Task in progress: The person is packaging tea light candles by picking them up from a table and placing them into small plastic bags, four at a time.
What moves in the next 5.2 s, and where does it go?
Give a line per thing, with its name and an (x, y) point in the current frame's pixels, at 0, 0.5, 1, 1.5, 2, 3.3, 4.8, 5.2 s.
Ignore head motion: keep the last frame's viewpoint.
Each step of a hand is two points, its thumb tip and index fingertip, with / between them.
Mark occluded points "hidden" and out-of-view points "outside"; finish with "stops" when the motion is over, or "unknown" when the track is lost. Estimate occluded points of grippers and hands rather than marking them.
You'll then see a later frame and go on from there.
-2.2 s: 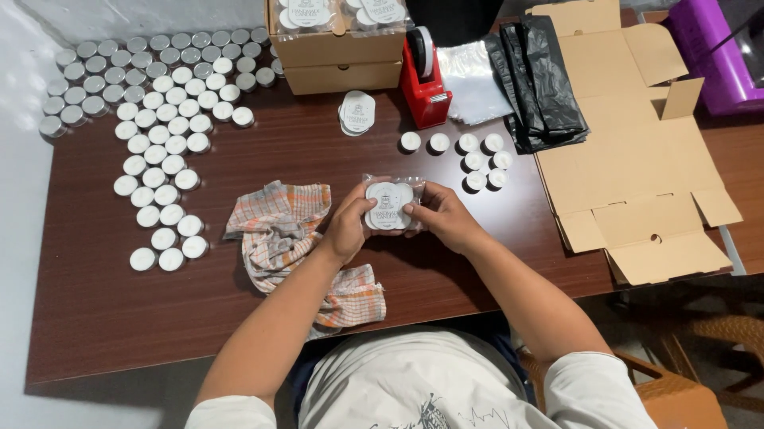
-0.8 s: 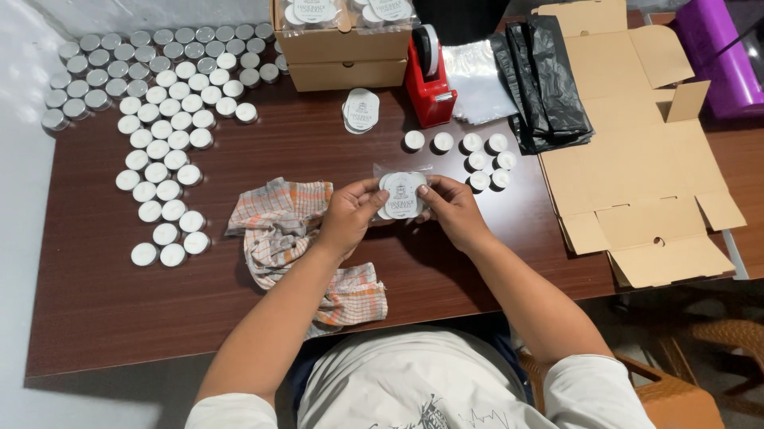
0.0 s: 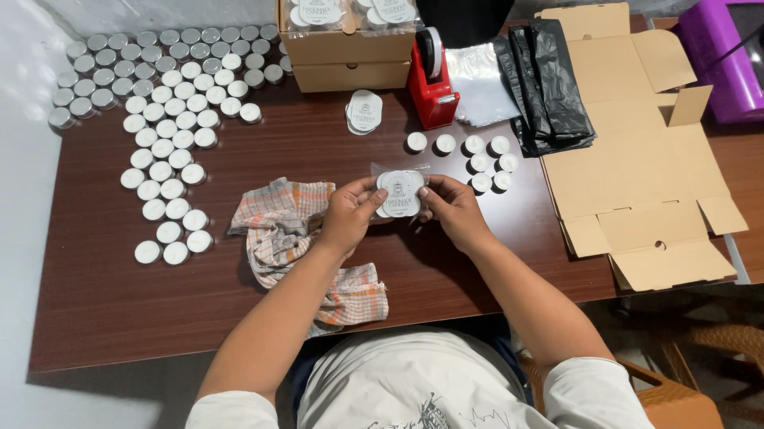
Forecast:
clear packet of tea lights with label: (400, 193) (400, 193) (342, 133) (313, 113) stops
small clear plastic bag: hidden hidden hidden hidden hidden (421, 189) (382, 189) (373, 181)
white tea light candle: (417, 142) (417, 142) (417, 142) (417, 142) (417, 142) (417, 142) (404, 185) (398, 187)
left hand: (389, 191)/(390, 176) (392, 192)/(393, 178) (329, 137)/(315, 116) (313, 124)/(301, 116) (395, 185)/(393, 173) (418, 217)/(387, 151) (370, 189)/(377, 177) (380, 189)/(394, 181)
right hand: (419, 190)/(415, 181) (422, 188)/(416, 183) (410, 197)/(405, 184) (398, 212)/(393, 199) (419, 185)/(416, 178) (433, 189)/(426, 180) (403, 194)/(401, 183) (400, 189)/(394, 182)

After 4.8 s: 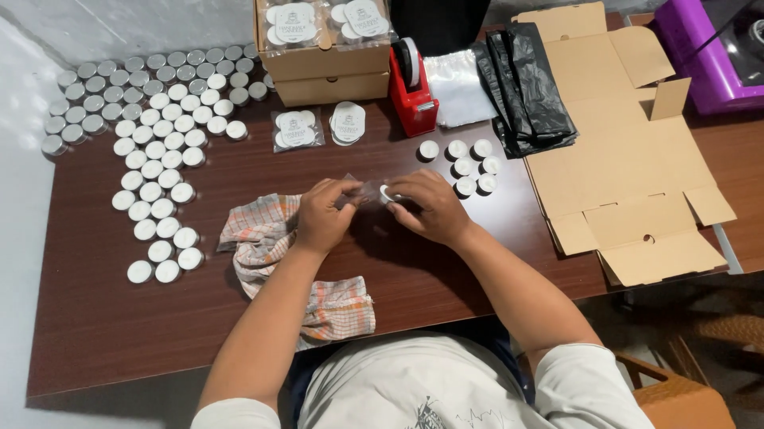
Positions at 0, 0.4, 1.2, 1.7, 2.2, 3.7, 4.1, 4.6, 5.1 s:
white tea light candle: (387, 193) (382, 195) (385, 184) (372, 191) stops
white tea light candle: (466, 186) (466, 186) (466, 186) (466, 186) (467, 187) (365, 213) stops
white tea light candle: (463, 167) (463, 167) (463, 167) (463, 167) (463, 167) (463, 167) (446, 173) (427, 180) (386, 196)
left hand: (356, 198)/(362, 186) (366, 197)/(378, 189) (376, 208)/(389, 204) (377, 226)/(380, 217) (373, 228)/(373, 219) (380, 241)/(375, 209) (379, 236)/(371, 194) (382, 239)/(370, 196) (379, 239)/(372, 201)
right hand: (386, 202)/(384, 191) (384, 197)/(378, 190) (391, 194)/(392, 188) (429, 193)/(429, 179) (461, 200)/(461, 180) (388, 212)/(398, 198) (450, 173)/(453, 158) (434, 195)/(433, 182) (399, 207)/(401, 199)

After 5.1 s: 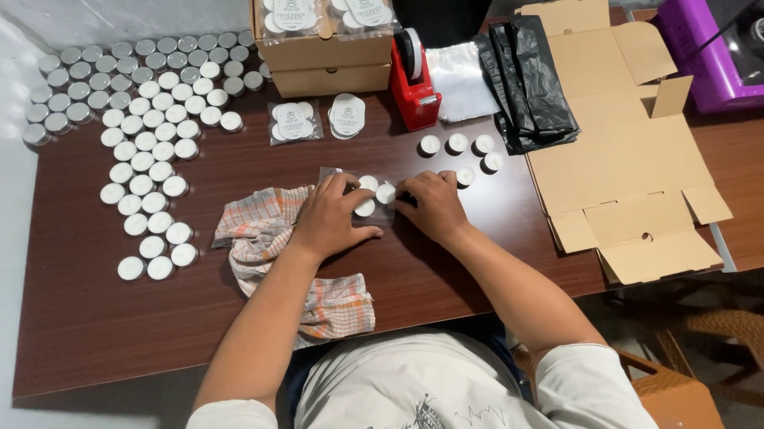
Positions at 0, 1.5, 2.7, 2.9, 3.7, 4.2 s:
small clear plastic bag: (363, 198) (362, 199) (366, 208) (366, 208) (383, 210) (385, 201)
white tea light candle: (386, 193) (367, 212) (359, 215) (358, 214) (377, 218) hidden
white tea light candle: (464, 178) (383, 197) (372, 199) (371, 198) (384, 200) (387, 193)
left hand: (377, 236)/(370, 197) (377, 234)/(375, 198) (378, 253)/(364, 173) (378, 253)/(364, 175) (379, 237)/(374, 211) (394, 227)/(391, 227)
right hand: (398, 204)/(400, 195) (388, 212)/(399, 204) (375, 222)/(385, 186) (380, 215)/(385, 190) (400, 199)/(398, 190) (403, 192)/(400, 182)

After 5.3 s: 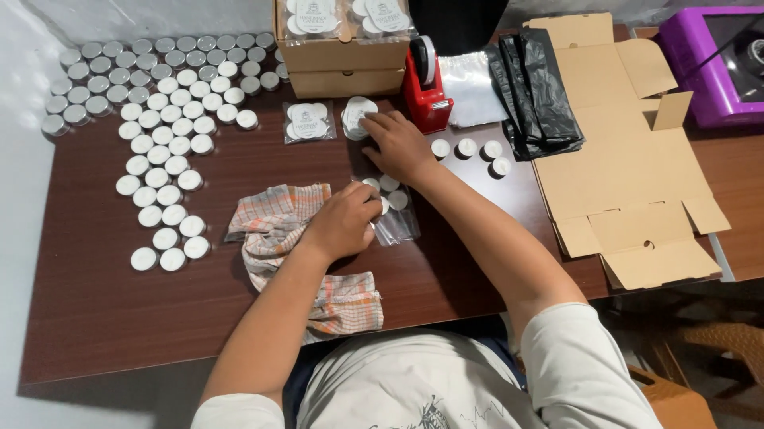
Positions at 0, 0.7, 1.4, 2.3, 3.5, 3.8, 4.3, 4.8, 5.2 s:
small clear plastic bag: (389, 209) (391, 210) (391, 208) (389, 206) (393, 210) (394, 205) (405, 221) stops
white printed paper label: (361, 114) (380, 144) (405, 253) (391, 214) (391, 196) (389, 192) hidden hidden hidden
left hand: (364, 225)/(368, 223) (388, 263)/(374, 199) (387, 252)/(390, 185) (391, 255)/(390, 186) (378, 237)/(382, 232) (385, 216)/(392, 215) (407, 223)/(399, 204) (397, 204)/(398, 207) (387, 199)/(394, 196)
right hand: (366, 148)/(362, 121) (401, 146)/(394, 141) (411, 259)/(419, 262) (399, 231)/(404, 229) (408, 253)/(406, 220) (402, 251)/(400, 209) (423, 213)/(428, 214) stops

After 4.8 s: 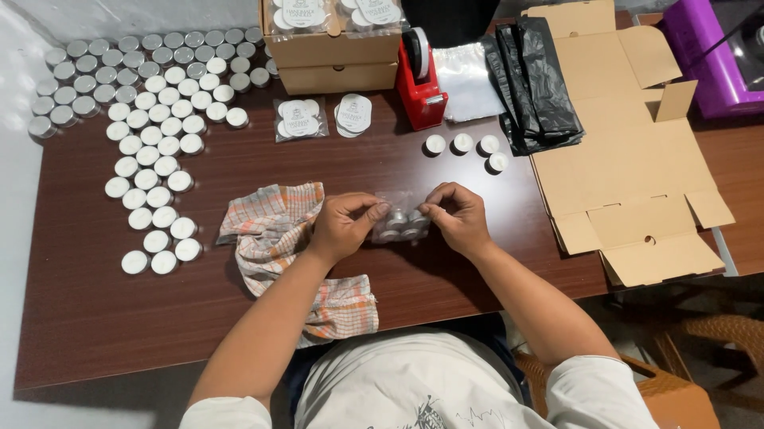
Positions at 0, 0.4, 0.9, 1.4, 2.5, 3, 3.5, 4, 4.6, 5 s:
white tea light candle: hidden hidden (394, 221) (385, 219) hidden (384, 208) (384, 207) (384, 208) hidden hidden
white tea light candle: hidden hidden (415, 218) (406, 218) (404, 218) (401, 206) stops
left hand: (389, 203)/(390, 205) (378, 197)/(385, 194) (385, 208)/(386, 196) (367, 210)/(375, 206) (387, 249)/(383, 231) (387, 237)/(381, 223) stops
right hand: (420, 206)/(430, 206) (417, 211)/(425, 210) (417, 205)/(421, 201) (416, 214)/(415, 209) (413, 235)/(414, 230) (408, 226)/(407, 216) (428, 176)/(422, 167) (429, 76)/(423, 97) (430, 102)/(432, 108) (434, 117)/(432, 122)

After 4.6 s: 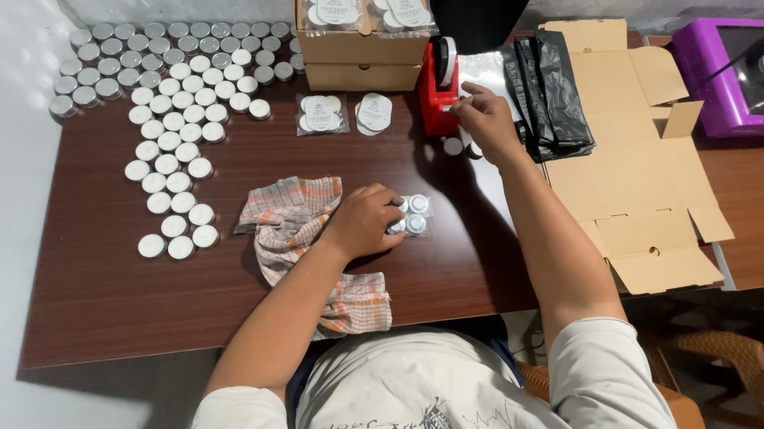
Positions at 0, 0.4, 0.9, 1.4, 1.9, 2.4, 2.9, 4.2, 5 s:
small clear plastic bag: (411, 214) (411, 215) (411, 215) (406, 212) (404, 211) (409, 213) (410, 217) (412, 207) (422, 190)
white printed paper label: hidden hidden hidden hidden hidden hidden hidden (408, 207) (424, 188)
left hand: (403, 234)/(397, 220) (403, 232)/(397, 219) (402, 233)/(398, 218) (402, 230)/(397, 214) (401, 231)/(397, 214) (409, 239)/(400, 212) (408, 239)/(407, 201) (400, 193)/(418, 181) (405, 213)/(413, 169)
right hand: (453, 105)/(453, 111) (455, 120)/(453, 125) (449, 127)/(450, 129) (416, 210)/(418, 217) (414, 207)/(424, 209) (435, 217)/(454, 215) (434, 202)/(437, 199) (404, 223)/(414, 191) (418, 213)/(439, 170)

